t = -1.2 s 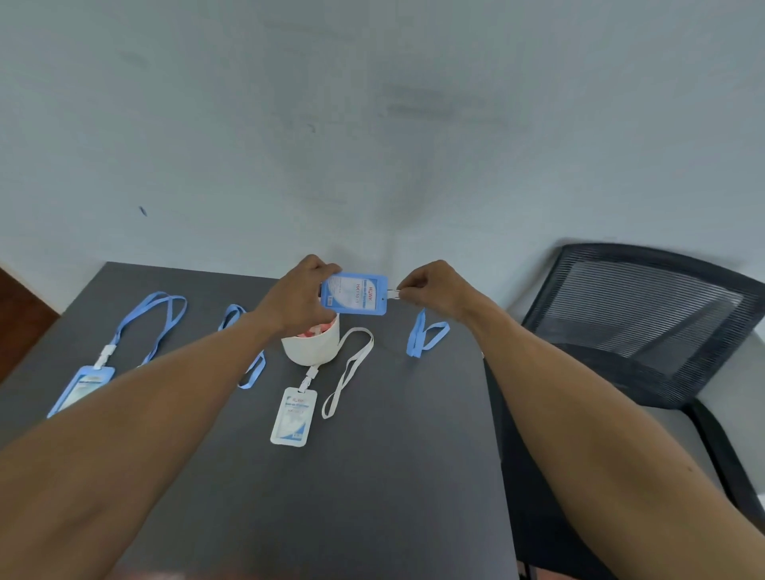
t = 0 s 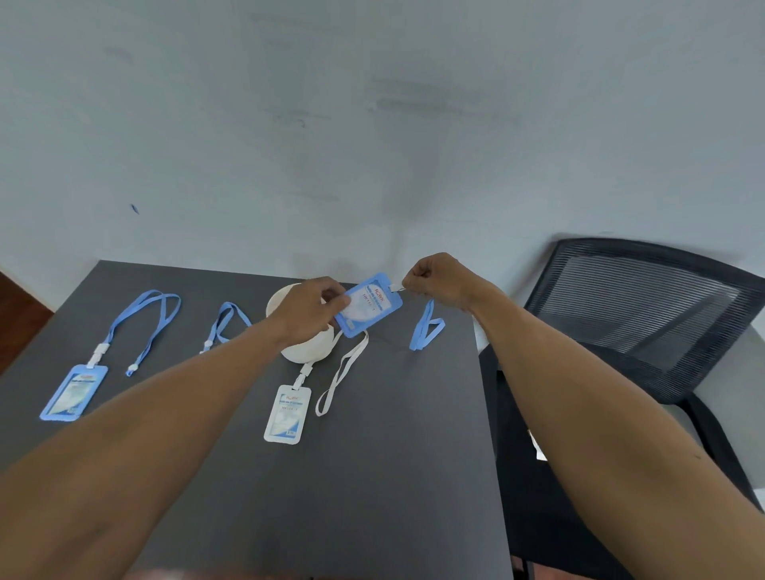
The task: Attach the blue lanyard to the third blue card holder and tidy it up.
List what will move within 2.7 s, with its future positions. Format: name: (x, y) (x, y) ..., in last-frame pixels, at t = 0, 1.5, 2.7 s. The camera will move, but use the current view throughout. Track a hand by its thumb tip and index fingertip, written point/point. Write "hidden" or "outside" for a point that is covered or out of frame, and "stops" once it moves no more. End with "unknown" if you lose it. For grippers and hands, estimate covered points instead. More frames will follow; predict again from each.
blue card holder: (367, 304) (386, 418) (391, 416)
blue lanyard with white clip: (426, 323) (419, 341) (422, 342)
left hand: (347, 299)/(344, 299) (367, 424)/(366, 429) (373, 424)/(373, 422)
right hand: (408, 283)/(411, 290) (435, 327)/(433, 311) (416, 408)/(411, 415)

